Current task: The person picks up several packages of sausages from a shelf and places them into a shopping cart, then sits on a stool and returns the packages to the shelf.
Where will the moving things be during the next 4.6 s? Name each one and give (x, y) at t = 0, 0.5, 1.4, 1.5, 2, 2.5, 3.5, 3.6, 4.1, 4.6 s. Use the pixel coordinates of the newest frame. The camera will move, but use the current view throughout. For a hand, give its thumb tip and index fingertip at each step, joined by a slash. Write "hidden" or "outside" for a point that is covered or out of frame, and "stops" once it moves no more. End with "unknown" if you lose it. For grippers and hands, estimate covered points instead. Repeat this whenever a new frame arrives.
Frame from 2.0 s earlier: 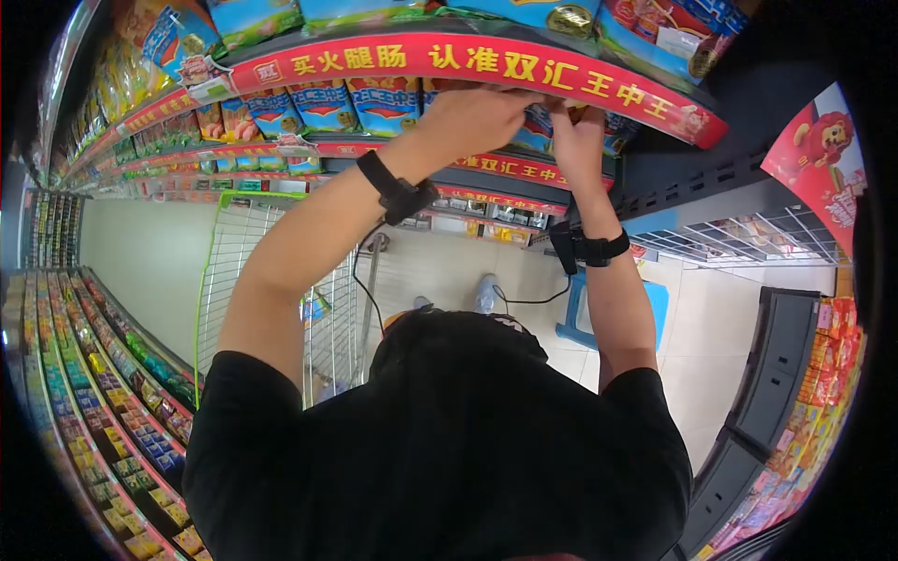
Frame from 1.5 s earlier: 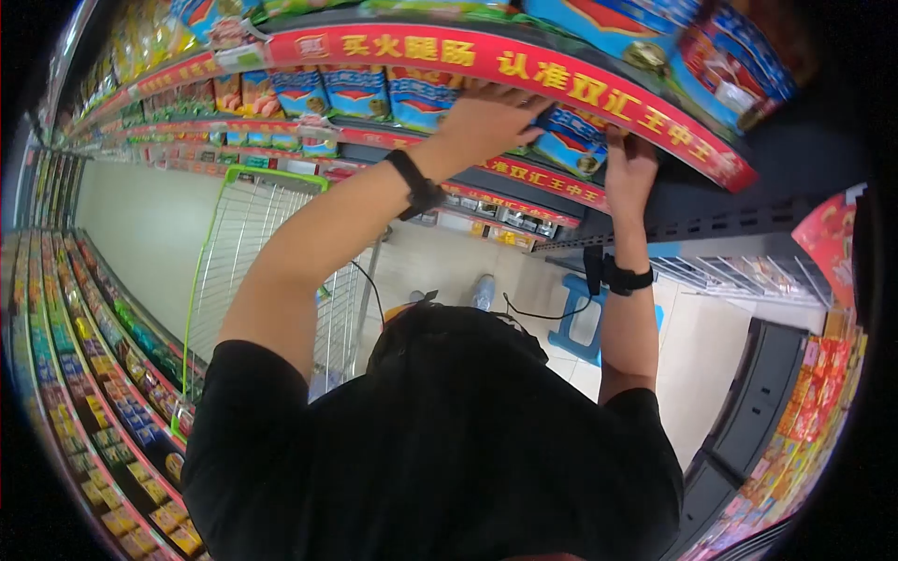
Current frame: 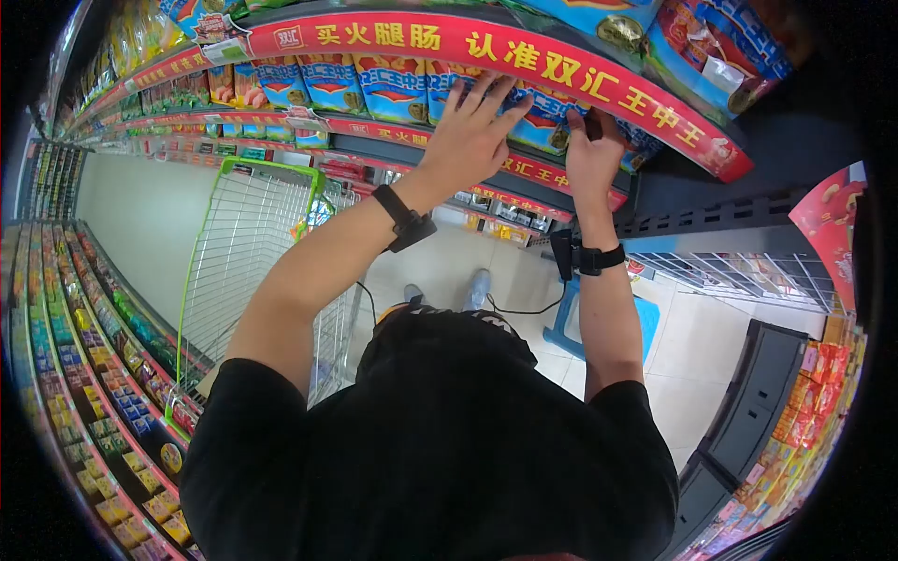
orange and blue sausage pack: hidden hidden (290, 286) (290, 286) (289, 286) (292, 284) (273, 333) (342, 367) (474, 451) (482, 446)
left hand: (501, 135)/(530, 101) (471, 212)/(488, 187) (276, 298)/(283, 301) (285, 304)/(292, 309) (296, 287)/(307, 291) (301, 285)/(304, 288) (287, 357)/(285, 319) (344, 387)/(347, 349) (456, 453)/(471, 425) (468, 458)/(478, 421)
right hand: (574, 111)/(584, 102) (564, 171)/(582, 160) (279, 267)/(279, 263) (267, 269)/(266, 267) (277, 263)/(277, 261) (277, 259)/(277, 257) (287, 376)/(291, 334) (347, 391)/(355, 362) (472, 455)/(486, 428) (456, 458)/(482, 437)

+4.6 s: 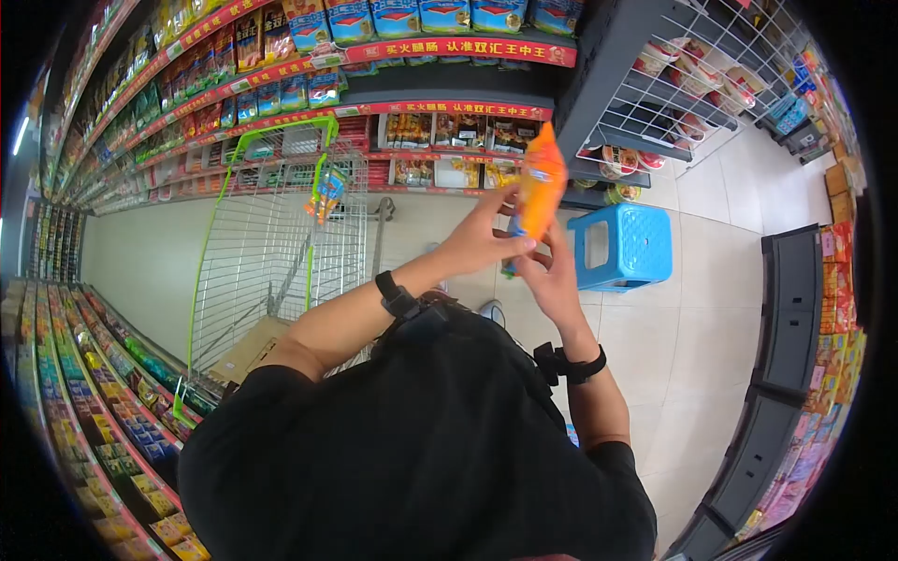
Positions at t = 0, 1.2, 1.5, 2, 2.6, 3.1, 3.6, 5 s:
orange and blue sausage pack: (536, 196) (549, 226) (580, 215) (564, 193) (465, 142) (413, 108) (395, 91) (474, 57)
left hand: (528, 243)/(523, 193) (531, 236)/(527, 204) (537, 286)/(545, 243) (530, 273)/(539, 222) (453, 154)/(457, 143) (403, 121)/(419, 116) (381, 99)/(400, 94) (465, 67)/(481, 58)
right hand: (516, 255)/(534, 215) (571, 237)/(558, 222) (606, 233)/(581, 216) (593, 212)/(566, 195) (486, 158)/(485, 144) (422, 122)/(433, 117) (404, 104)/(419, 95) (480, 75)/(486, 63)

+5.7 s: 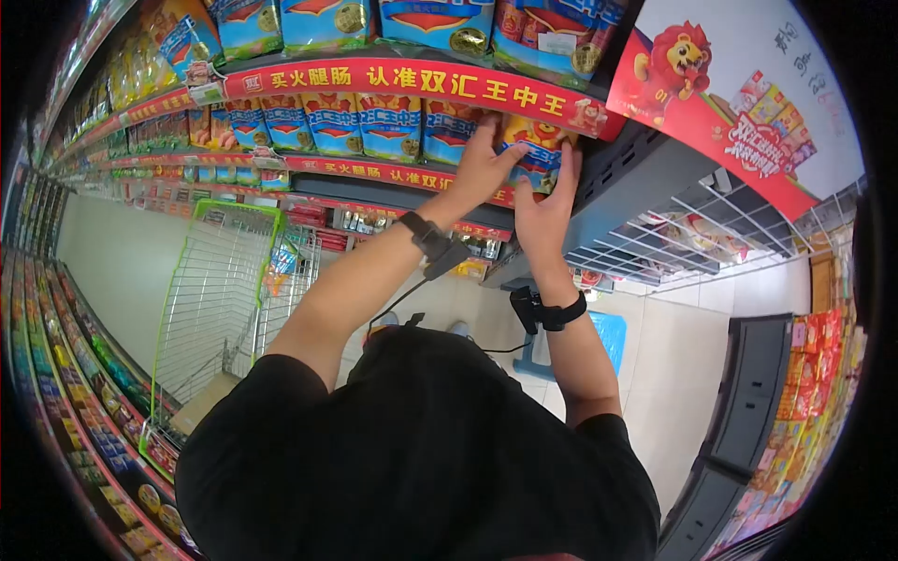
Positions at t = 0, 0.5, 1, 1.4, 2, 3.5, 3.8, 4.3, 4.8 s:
orange and blue sausage pack: (281, 266) (281, 266) (281, 266) (281, 266) (281, 266) (281, 266) (279, 269) (290, 275) (244, 284)
orange and blue sausage pack: (535, 151) (538, 145) (519, 144) (512, 136) (514, 145) hidden hidden hidden hidden
wire shopping cart with green trim: (224, 316) (224, 316) (224, 316) (224, 316) (224, 316) (217, 346) (209, 331) (199, 328) (196, 330)
left hand: (525, 143)/(512, 111) (529, 140)/(518, 105) (399, 242)/(406, 223) (287, 325)/(290, 316) (262, 349)/(253, 330) (245, 367)/(246, 368) stops
right hand: (526, 177)/(568, 146) (492, 205)/(514, 160) (488, 208)/(499, 168) (498, 140)/(516, 118) (470, 202)/(477, 173) (229, 251)/(234, 244) (274, 257)/(279, 251) (293, 281)/(297, 273) (243, 285)/(247, 286)

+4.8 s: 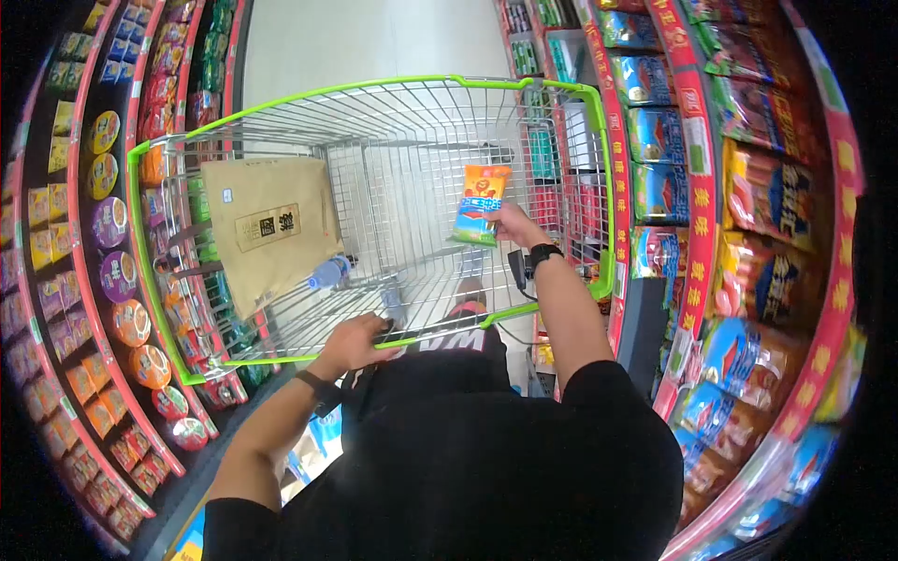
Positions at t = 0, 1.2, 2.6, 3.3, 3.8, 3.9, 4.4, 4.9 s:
orange and blue sausage pack: (481, 203) (496, 524) (586, 523) (653, 539) (665, 540) (667, 538) hidden hidden
wire shopping cart with green trim: (386, 217) (489, 260) stops
left hand: (396, 350)/(383, 331) (483, 522)/(501, 511) (574, 537)/(590, 518) (652, 534)/(663, 520) (657, 543)/(688, 529) (654, 538)/(689, 524) (683, 518)/(700, 508) (696, 511)/(709, 504)
right hand: (484, 213)/(481, 208) (485, 531)/(509, 519) (595, 531)/(601, 505) (637, 553)/(663, 541) (656, 542)/(669, 532) (658, 541)/(670, 532) (677, 515)/(685, 516) (682, 509)/(686, 510)

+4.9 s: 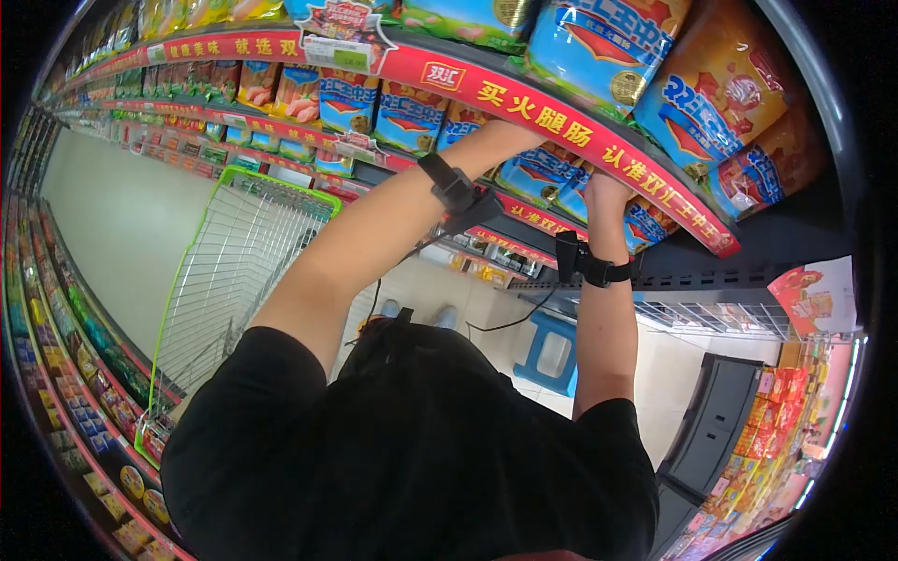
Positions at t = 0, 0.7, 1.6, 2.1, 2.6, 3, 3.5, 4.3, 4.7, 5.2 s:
wire shopping cart with green trim: (236, 280) (236, 280) (236, 280) (236, 280) (260, 357) (257, 355) (253, 366) (252, 376) (242, 364) (232, 359)
left hand: (569, 115)/(570, 94) (560, 126)/(561, 104) (145, 505)/(194, 525) (173, 500)/outside (342, 327)/(325, 301) (298, 346)/(287, 341) (304, 342)/(306, 347) (304, 347)/(301, 353) (303, 348)/(299, 354) (286, 341)/(282, 342)
right hand: (598, 142)/(610, 135) (601, 134)/(615, 127) (583, 153)/(585, 160) (558, 339)/(555, 353) (555, 412)/(553, 423) (566, 428)/(567, 438) (579, 416)/(580, 425) (538, 380)/(543, 387) (530, 374)/(537, 382) (509, 350)/(516, 355)

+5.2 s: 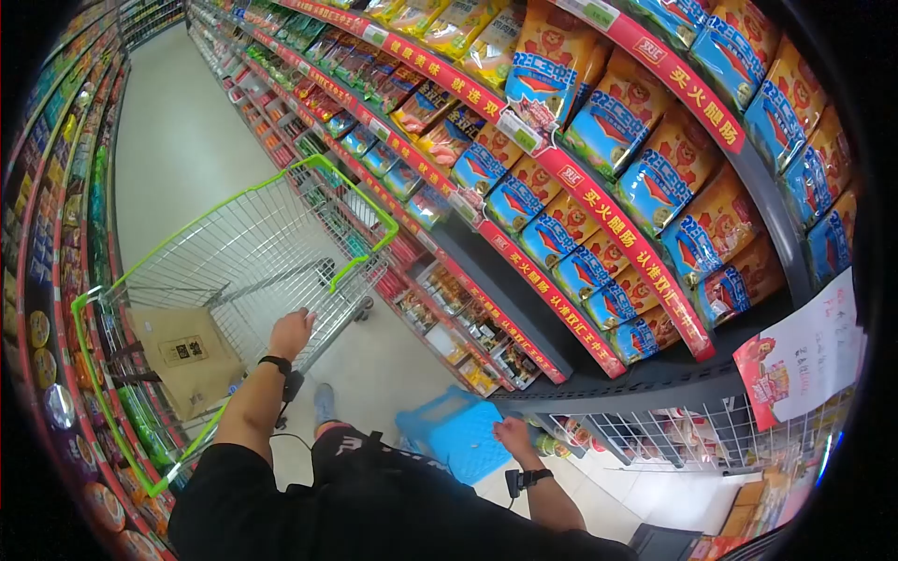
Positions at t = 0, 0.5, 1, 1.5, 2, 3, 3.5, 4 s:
wire shopping cart with green trim: (246, 302) (209, 275) (208, 258) (192, 251) (194, 240) (211, 222) (256, 219) (281, 218)
blue plastic stool: (456, 435) (456, 435) (456, 435) (456, 435) (456, 435) (456, 435) (371, 369) (372, 400)
left hand: (314, 316)/(306, 317) (293, 298)/(297, 282) (286, 295)/(291, 280) (270, 283)/(269, 277) (263, 263)/(264, 257) (259, 243)/(260, 236) (264, 254)/(255, 254) (259, 252)/(257, 244)
right hand: (494, 425)/(498, 432) (417, 423)/(420, 432) (384, 413)/(388, 424) (380, 429)/(383, 441) (373, 437)/(376, 448) (393, 425)/(397, 434) (418, 359)/(426, 348) (388, 338)/(401, 332)

